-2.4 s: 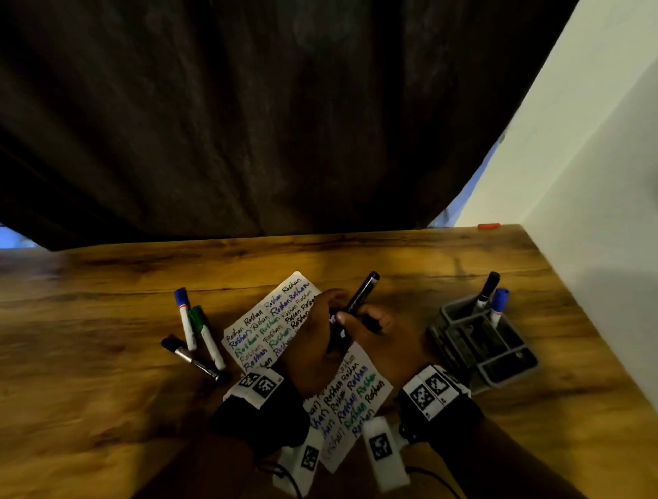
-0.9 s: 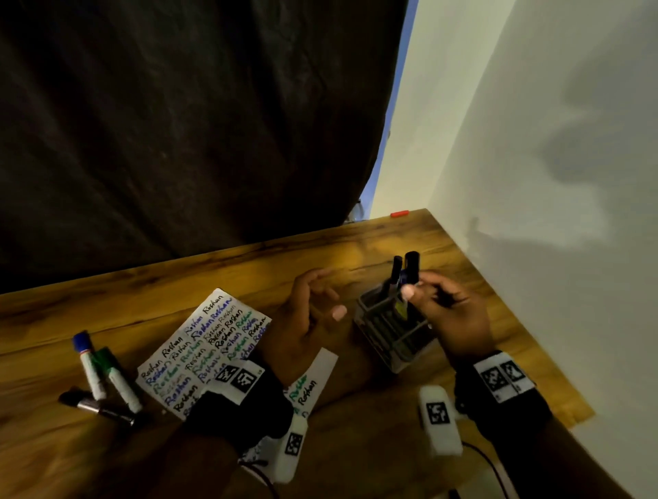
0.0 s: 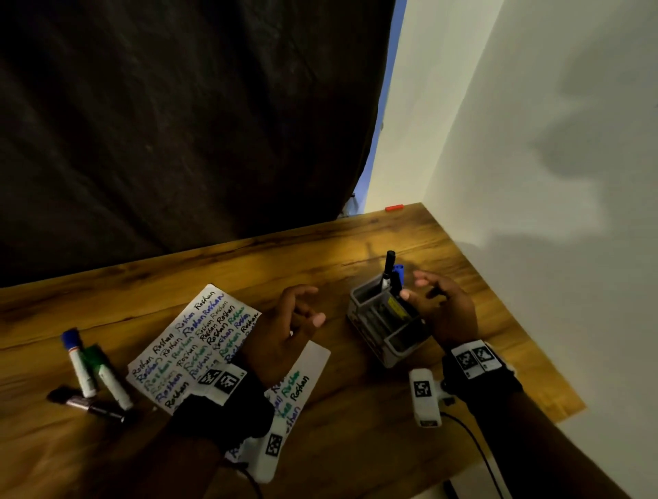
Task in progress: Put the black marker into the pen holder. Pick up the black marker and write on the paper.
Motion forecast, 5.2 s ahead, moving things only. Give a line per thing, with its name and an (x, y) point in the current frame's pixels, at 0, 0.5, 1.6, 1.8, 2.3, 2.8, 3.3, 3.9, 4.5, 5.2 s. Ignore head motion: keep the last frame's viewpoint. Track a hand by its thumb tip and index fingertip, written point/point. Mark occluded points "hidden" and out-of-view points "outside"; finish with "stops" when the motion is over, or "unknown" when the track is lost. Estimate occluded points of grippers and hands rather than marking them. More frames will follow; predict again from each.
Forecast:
black marker: (88, 404) (88, 404) (161, 376) (218, 365) (295, 366) (291, 349) (287, 334) (290, 340) stops
left hand: (320, 311)/(316, 288) (190, 336)/(187, 321) (158, 395)/(159, 373) (207, 376)/(206, 363) (261, 386)/(265, 379) (257, 380)/(243, 366) (252, 368)/(249, 334) (250, 373)/(248, 334) stops
right hand: (403, 293)/(413, 278) (254, 325)/(256, 316) (169, 395)/(170, 366) (211, 363)/(210, 361) (262, 366)/(263, 386) (274, 326)/(265, 350) (266, 337)/(265, 325) (271, 347)/(276, 338) (270, 346)/(275, 339) (275, 342)/(277, 333)

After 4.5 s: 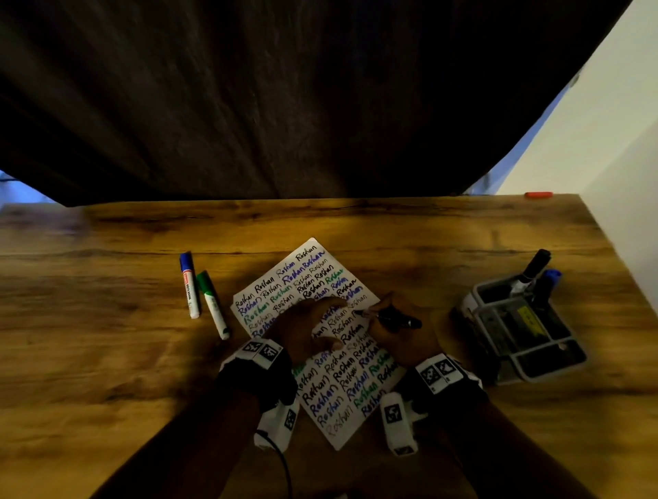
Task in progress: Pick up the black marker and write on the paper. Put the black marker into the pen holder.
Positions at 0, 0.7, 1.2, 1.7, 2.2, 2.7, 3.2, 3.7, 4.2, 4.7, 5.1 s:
black marker: (389, 317) (390, 316) (394, 315) (396, 314) (398, 313) (398, 311) (414, 304) (392, 290) (377, 300) (399, 294) (397, 303)
left hand: (342, 339)/(344, 299) (344, 340)/(345, 299) (344, 340)/(346, 298) (343, 341)/(346, 298) (344, 341)/(346, 299) (345, 341)/(347, 298) (344, 341)/(342, 293) (352, 325)/(324, 261) (372, 334)/(356, 266) (376, 314)/(377, 272) (392, 306)/(391, 296)
right hand: (369, 319)/(373, 312) (373, 316)/(376, 307) (362, 328)/(371, 317) (377, 318)/(383, 313) (378, 312)/(381, 309) (382, 311)/(387, 307) (399, 303)/(400, 309) (382, 290)/(376, 294) (357, 304)/(355, 306) (376, 300)/(391, 328) (414, 318)/(415, 285)

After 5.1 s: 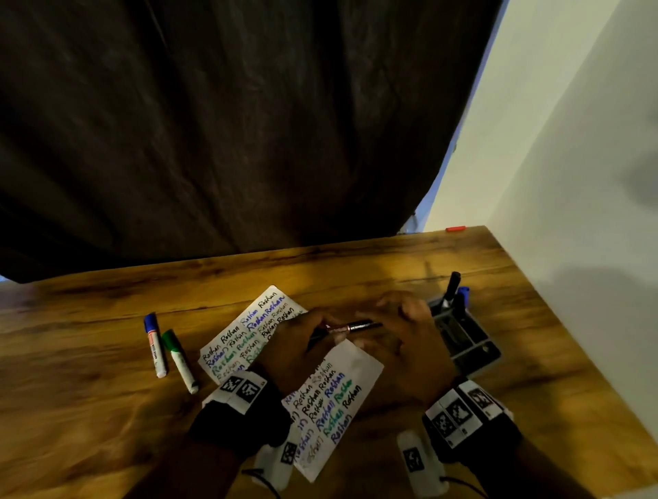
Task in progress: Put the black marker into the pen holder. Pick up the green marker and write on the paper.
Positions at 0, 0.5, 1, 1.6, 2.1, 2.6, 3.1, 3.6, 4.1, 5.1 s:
black marker: (347, 328) (417, 325) (497, 305) (485, 312) (475, 318) stops
white marker with green cap: (181, 361) (181, 361) (181, 361) (181, 361) (181, 361) (169, 349) (239, 348) (316, 346) (348, 365) (356, 350)
left hand: (343, 331)/(342, 324) (404, 334)/(392, 302) (404, 330)/(395, 312) (374, 328)/(369, 317) (221, 355)/(229, 333) (201, 366)/(201, 359) (265, 358)/(279, 336) (291, 351)/(295, 343) (325, 371)/(326, 373) (320, 376)/(316, 331)
right hand: (360, 338)/(358, 311) (411, 339)/(417, 333) (488, 311)/(503, 325) (477, 305)/(494, 282) (282, 335)/(280, 332) (257, 351)/(253, 350) (270, 346)/(272, 329) (339, 330)/(333, 334) (333, 344)/(316, 373) (341, 353)/(341, 342)

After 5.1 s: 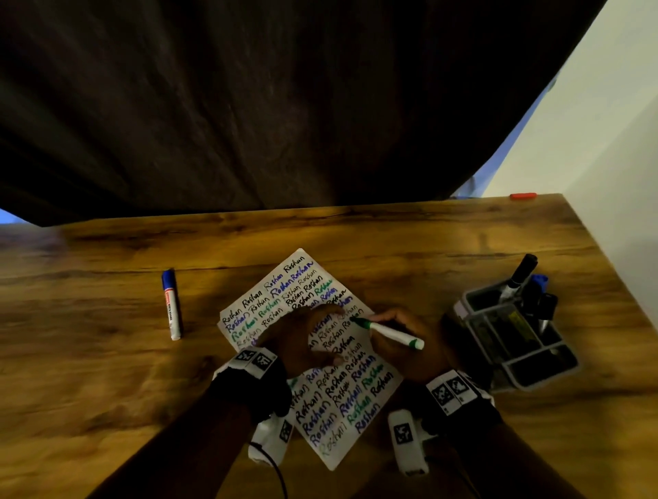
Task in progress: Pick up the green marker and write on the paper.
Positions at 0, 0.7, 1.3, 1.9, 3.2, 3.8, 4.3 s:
white marker with green cap: (389, 332) (387, 337) (390, 336) (395, 331) (401, 329) (408, 321) (413, 294)
left hand: (347, 358)/(345, 306) (347, 357)/(344, 306) (347, 357)/(345, 306) (345, 357)/(343, 306) (346, 358)/(344, 306) (345, 359)/(345, 306) (339, 341)/(313, 274)
right hand: (372, 336)/(372, 323) (370, 341)/(372, 333) (371, 342)/(376, 334) (376, 334)/(379, 328) (381, 331)/(387, 326) (389, 320)/(393, 312) (393, 297)/(392, 289)

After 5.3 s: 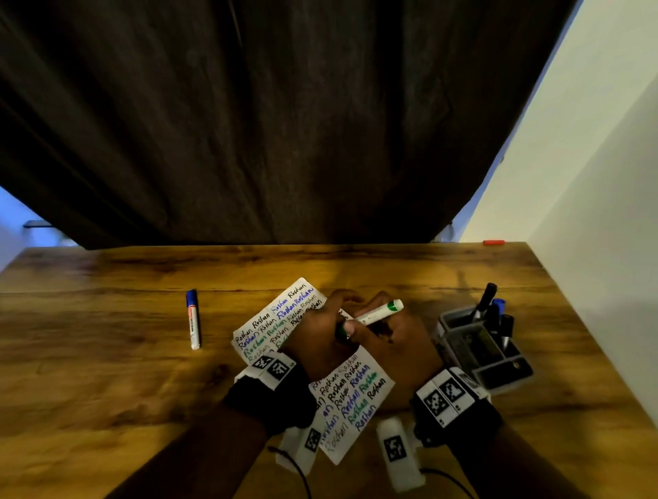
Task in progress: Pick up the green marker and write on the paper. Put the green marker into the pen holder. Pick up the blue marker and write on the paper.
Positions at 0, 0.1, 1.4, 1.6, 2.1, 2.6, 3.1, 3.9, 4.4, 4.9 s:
white marker with green cap: (370, 317) (376, 313) (523, 362) (514, 359) (518, 361) stops
white marker with blue cap: (193, 319) (193, 319) (193, 319) (193, 319) (193, 319) (193, 319) (198, 309) (317, 301) (380, 325) (397, 344)
left hand: (357, 334)/(361, 295) (359, 327)/(365, 295) (489, 357)/(484, 324) (482, 356)/(475, 322) (445, 334)/(438, 311) (239, 313)/(239, 300) (207, 310)/(187, 303) (333, 320)/(320, 299) (353, 333)/(358, 327) (364, 341)/(369, 344)
right hand: (350, 324)/(356, 317) (352, 319)/(360, 317) (519, 357)/(525, 364) (514, 355)/(521, 360) (518, 323)/(537, 304) (294, 298)/(296, 295) (277, 318)/(273, 312) (328, 323)/(322, 333) (393, 322)/(383, 318) (378, 324)/(362, 335)

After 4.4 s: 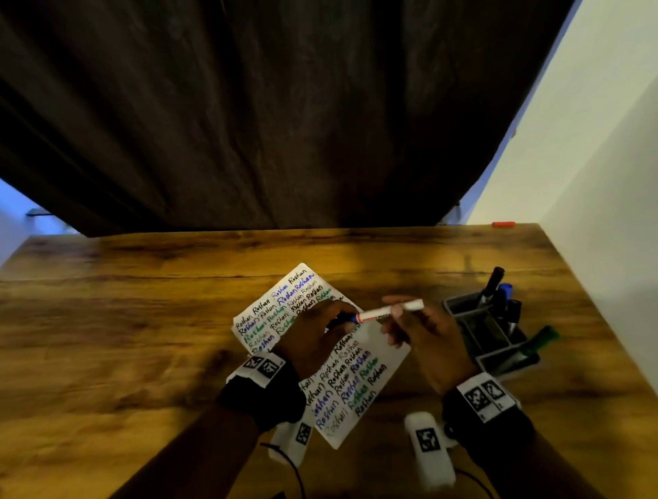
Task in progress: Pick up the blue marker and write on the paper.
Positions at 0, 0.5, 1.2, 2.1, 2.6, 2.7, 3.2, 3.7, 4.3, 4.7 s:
white marker with blue cap: (380, 313) (398, 333) (435, 317) (388, 339) (386, 338) (386, 337) (389, 337) (391, 335) stops
left hand: (352, 321)/(358, 315) (363, 329)/(369, 332) (305, 296)/(313, 305) (345, 346)/(348, 305) stops
right hand: (393, 310)/(383, 306) (378, 312)/(361, 324) (407, 297)/(391, 298) (368, 343)/(372, 336) (366, 339)/(370, 335) (365, 336)/(370, 334) (371, 337)/(374, 333) stops

